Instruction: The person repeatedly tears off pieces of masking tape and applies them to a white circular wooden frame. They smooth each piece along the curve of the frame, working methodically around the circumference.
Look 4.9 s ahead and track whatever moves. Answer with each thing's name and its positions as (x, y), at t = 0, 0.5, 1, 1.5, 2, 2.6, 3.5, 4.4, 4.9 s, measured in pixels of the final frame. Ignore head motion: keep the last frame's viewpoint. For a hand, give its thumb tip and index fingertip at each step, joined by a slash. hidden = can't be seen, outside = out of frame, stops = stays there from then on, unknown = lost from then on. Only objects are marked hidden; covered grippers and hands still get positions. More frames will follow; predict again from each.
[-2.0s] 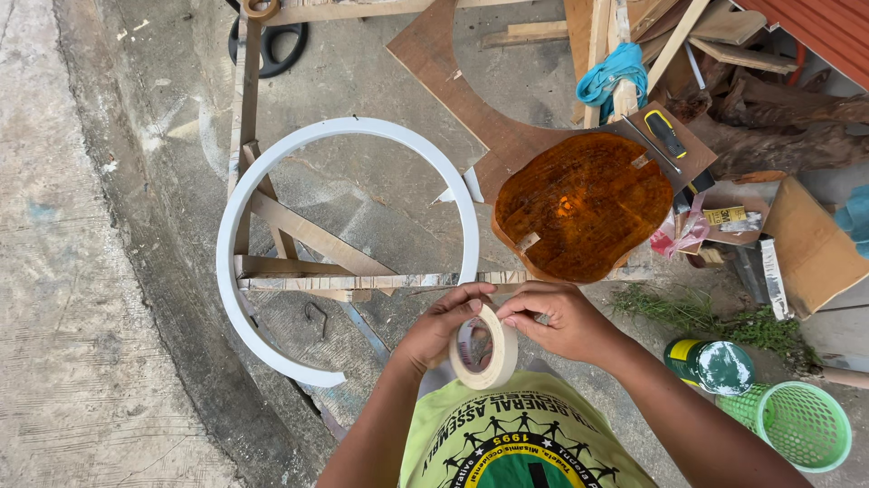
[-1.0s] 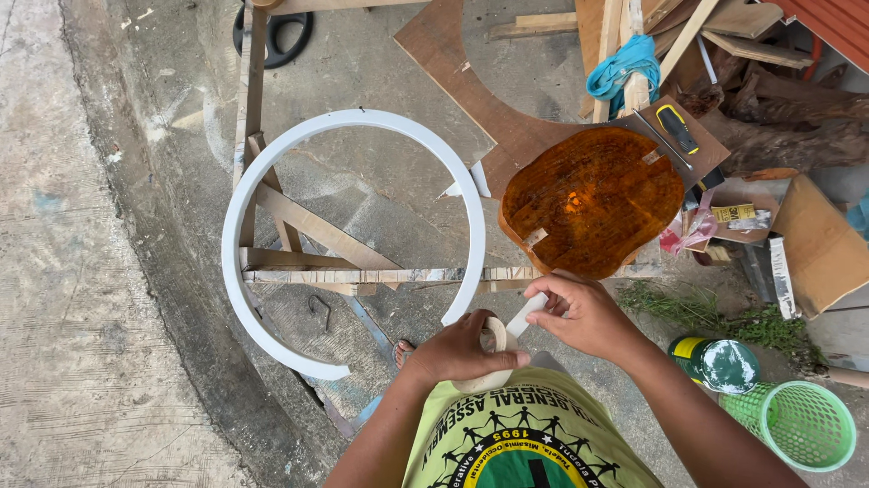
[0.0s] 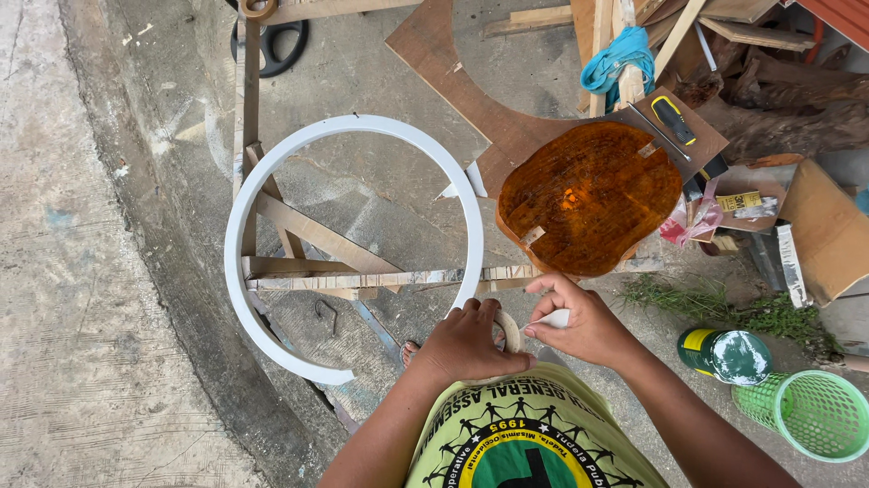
masking tape roll: (504, 339) (507, 333) (515, 329) (522, 291) (558, 230) stops
strip of masking tape: (551, 320) (552, 320) (554, 324) (571, 300) (609, 283) (469, 275) (313, 356) (333, 375) (335, 376)
left hand: (534, 363)/(494, 310) (534, 356)/(496, 308) (542, 346)/(509, 309) (539, 310)/(518, 263) (586, 259)/(597, 204) (454, 290)/(452, 289) (290, 363)/(293, 364) (314, 374)/(316, 377) (315, 376)/(317, 382)
right hand: (531, 332)/(526, 295) (531, 329)/(527, 328) (538, 336)/(533, 335) (569, 300)/(565, 293) (601, 286)/(610, 248) (470, 283)/(450, 262) (333, 351)/(329, 338) (350, 374)/(358, 366) (354, 377)/(360, 367)

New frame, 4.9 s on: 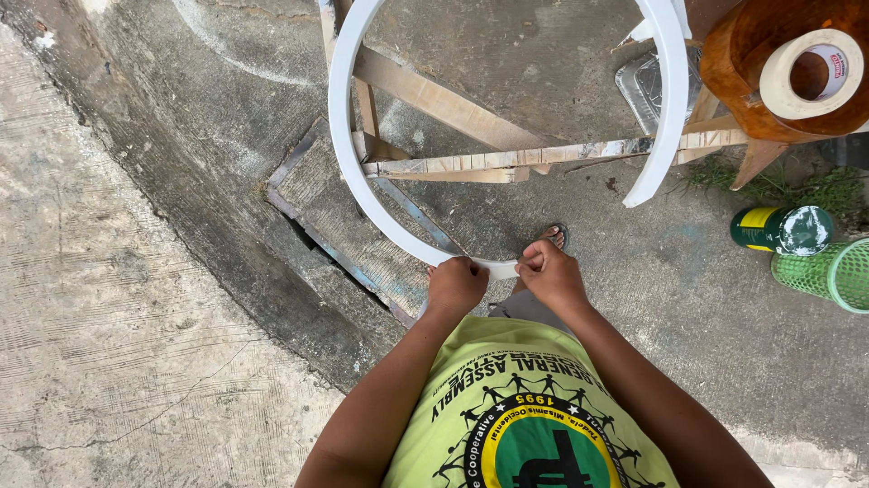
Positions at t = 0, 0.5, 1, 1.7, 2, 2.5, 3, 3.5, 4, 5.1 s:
left hand: (483, 271)/(476, 278) (481, 267)/(475, 273) (484, 266)/(474, 272) (483, 264)/(475, 271) (482, 265)/(474, 272) (484, 265)/(472, 269) (481, 264)/(468, 269) (494, 297)/(468, 305) (496, 260)/(485, 271) (496, 269)/(490, 275)
right hand: (520, 269)/(525, 258) (517, 268)/(523, 257) (516, 268)/(521, 257) (516, 267)/(518, 256) (515, 267)/(518, 256) (514, 268)/(519, 258) (507, 269)/(520, 256) (507, 270)/(522, 249) (501, 267)/(518, 251) (514, 268)/(520, 251)

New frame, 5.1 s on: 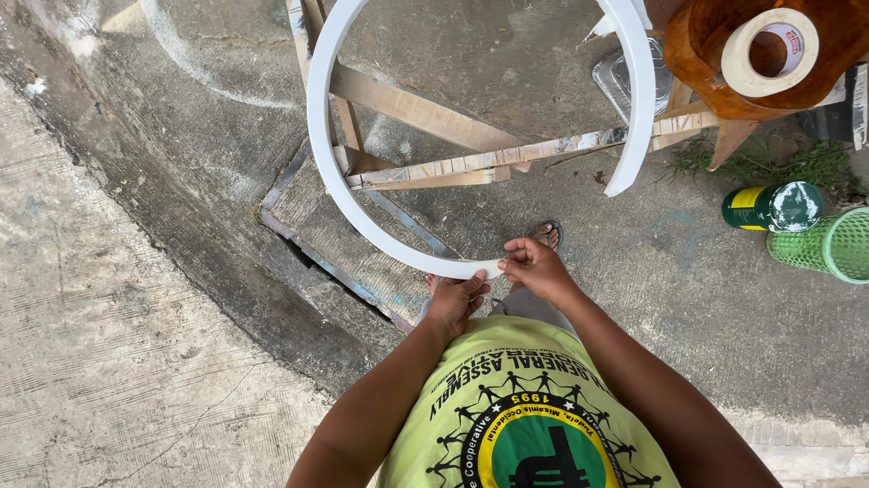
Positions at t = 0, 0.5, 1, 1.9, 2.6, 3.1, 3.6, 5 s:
masking tape roll: (770, 53) (770, 53) (770, 53) (770, 53) (770, 53) (770, 53) (770, 53) (864, 39)
strip of masking tape: (482, 268) (483, 269) (484, 269) (480, 268) (465, 259) hidden hidden hidden
left hand: (485, 268)/(479, 275) (476, 266)/(476, 273) (468, 260)/(475, 274) (465, 270)/(454, 268) (446, 262)/(442, 267) (558, 255)/(550, 252) (740, 153)/(738, 142) outside
right hand: (502, 265)/(507, 248) (498, 269)/(504, 249) (502, 261)/(505, 250) (497, 272)/(495, 255) (484, 266)/(485, 247) (603, 206)/(601, 189) (786, 119)/(788, 104) outside

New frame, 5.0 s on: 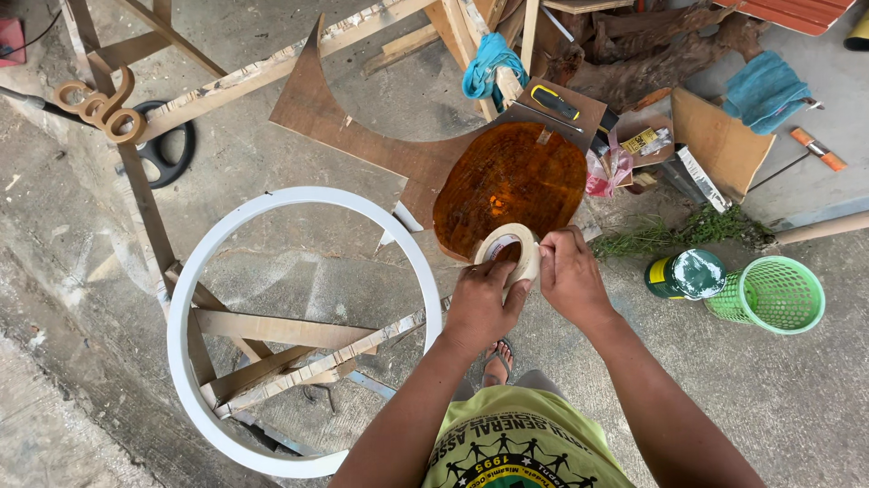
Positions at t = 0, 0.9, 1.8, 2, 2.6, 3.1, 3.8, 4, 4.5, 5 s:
masking tape roll: (506, 255) (481, 272) (487, 258) (488, 254) (491, 246) (490, 241) (491, 239) (489, 227) (500, 232) (500, 232)
strip of masking tape: hidden (535, 263) (550, 272) (551, 271) (554, 269) (553, 262) (560, 252) (560, 254) (473, 292) (361, 398)
left hand: (527, 284)/(517, 266) (526, 285)/(495, 279) (530, 282)/(506, 264) (534, 275)/(509, 259) (532, 273)/(516, 247) (531, 271)/(516, 244) (528, 260)/(510, 234) (514, 258)/(507, 232) (458, 299)/(454, 299) (351, 411)/(352, 413)
right hand: (546, 246)/(549, 246) (530, 275)/(560, 257) (538, 272)/(535, 266) (541, 268)/(538, 261) (540, 262)/(536, 258) (540, 265)/(533, 257) (555, 257)/(552, 247) (555, 261)/(553, 246) (470, 299)/(463, 288) (370, 398)/(360, 394)

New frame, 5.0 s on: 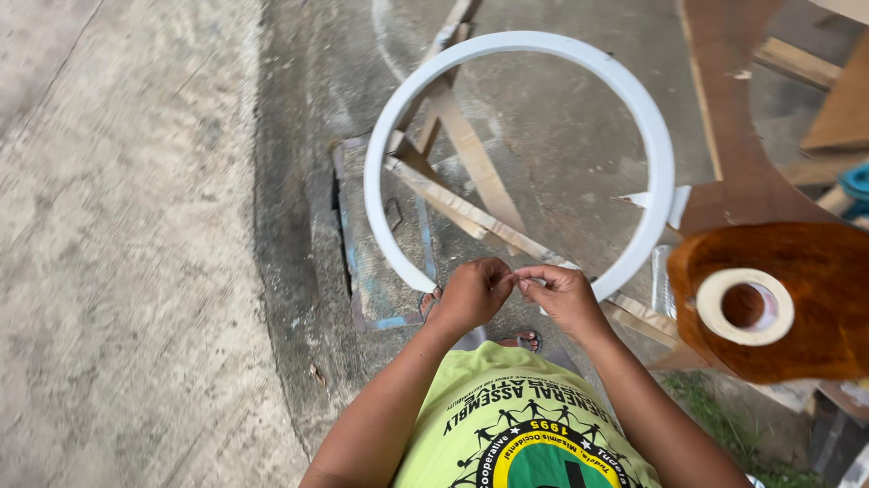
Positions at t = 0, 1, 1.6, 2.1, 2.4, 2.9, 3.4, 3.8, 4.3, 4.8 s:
strip of masking tape: (523, 278) (419, 291) (411, 262) (402, 256) (404, 259) (404, 260) (404, 260) (404, 259) (398, 253) (405, 263)
left hand: (513, 278)/(508, 279) (404, 282)/(402, 286) (395, 250)/(393, 251) (395, 249)/(388, 248) (391, 251)/(384, 250) (397, 243)/(390, 242) (398, 245)/(392, 243) (399, 246)/(392, 242) (376, 241)/(364, 233) (403, 250)/(396, 251)
right hand: (525, 284)/(520, 273) (433, 296)/(434, 288) (414, 276)/(424, 271) (408, 265)/(407, 260) (408, 272)/(409, 267) (413, 266)/(428, 263) (411, 265)/(426, 261) (411, 263)/(424, 260) (410, 263)/(422, 259) (415, 267)/(429, 265)

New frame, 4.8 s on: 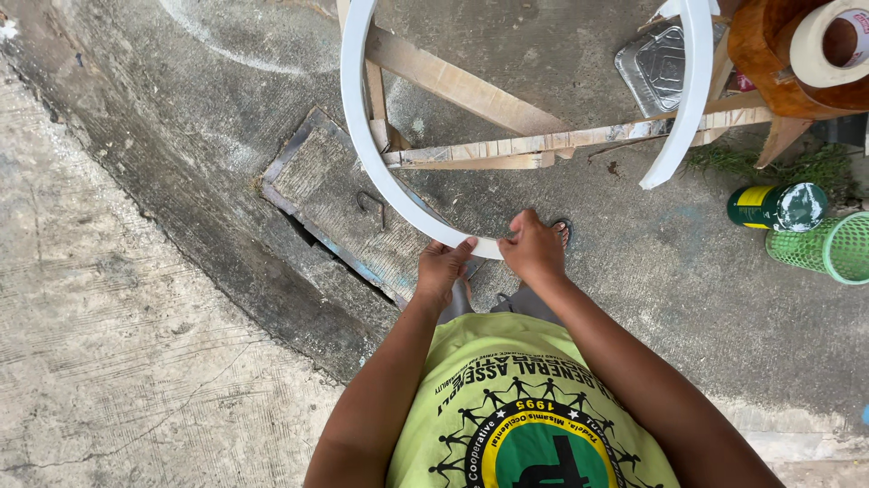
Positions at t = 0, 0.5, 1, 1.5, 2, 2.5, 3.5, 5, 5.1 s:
masking tape roll: (835, 42) (835, 42) (835, 42) (835, 42) (835, 42) (835, 42) outside outside outside
left hand: (479, 237)/(466, 244) (478, 237)/(467, 245) (484, 238)/(470, 243) (485, 243)/(467, 241) (454, 237)/(434, 230) (806, 129)/(837, 104) outside outside outside
right hand: (500, 244)/(511, 231) (491, 249)/(511, 226) (490, 253)/(508, 224) (491, 254)/(507, 224) (548, 233)/(553, 210) (835, 128)/(844, 115) outside outside outside

